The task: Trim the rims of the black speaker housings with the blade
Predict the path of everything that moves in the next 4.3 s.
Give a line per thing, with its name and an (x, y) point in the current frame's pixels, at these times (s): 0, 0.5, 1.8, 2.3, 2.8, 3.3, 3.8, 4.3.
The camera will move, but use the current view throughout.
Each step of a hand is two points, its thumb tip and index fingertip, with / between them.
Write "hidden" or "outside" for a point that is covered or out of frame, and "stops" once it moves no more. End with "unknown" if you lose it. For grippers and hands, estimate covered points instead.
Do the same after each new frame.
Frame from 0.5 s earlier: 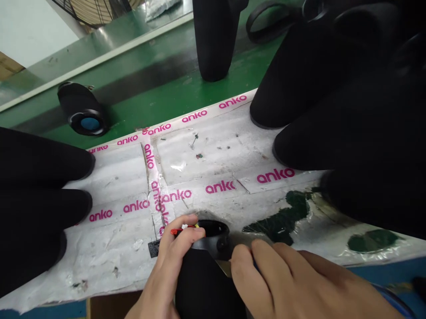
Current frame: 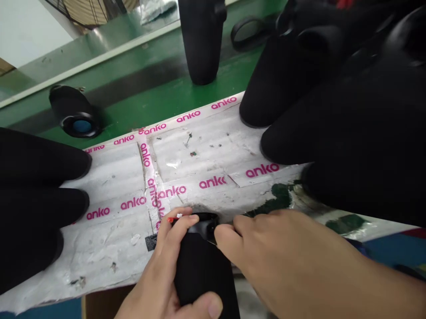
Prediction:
black speaker housing with wires: (203, 268) (194, 275) (196, 264) (198, 280) (177, 291) (204, 299) (209, 291) (208, 286)
small metal trimming blade: (214, 244) (225, 257) (206, 247) (218, 252) (232, 259) (246, 282) (241, 282) (238, 278)
left hand: (199, 246)/(192, 214) (182, 224)/(183, 215) (182, 223)/(186, 215) (202, 297)/(184, 225) (157, 281)/(152, 227) (194, 308)/(185, 219) (225, 308)/(202, 234) (222, 305)/(200, 232)
right hand: (260, 257)/(235, 259) (253, 259)/(234, 267) (238, 253)/(222, 258) (266, 278)/(238, 274) (239, 267)/(214, 257) (258, 281)/(235, 273) (273, 276)/(241, 257) (275, 276)/(239, 256)

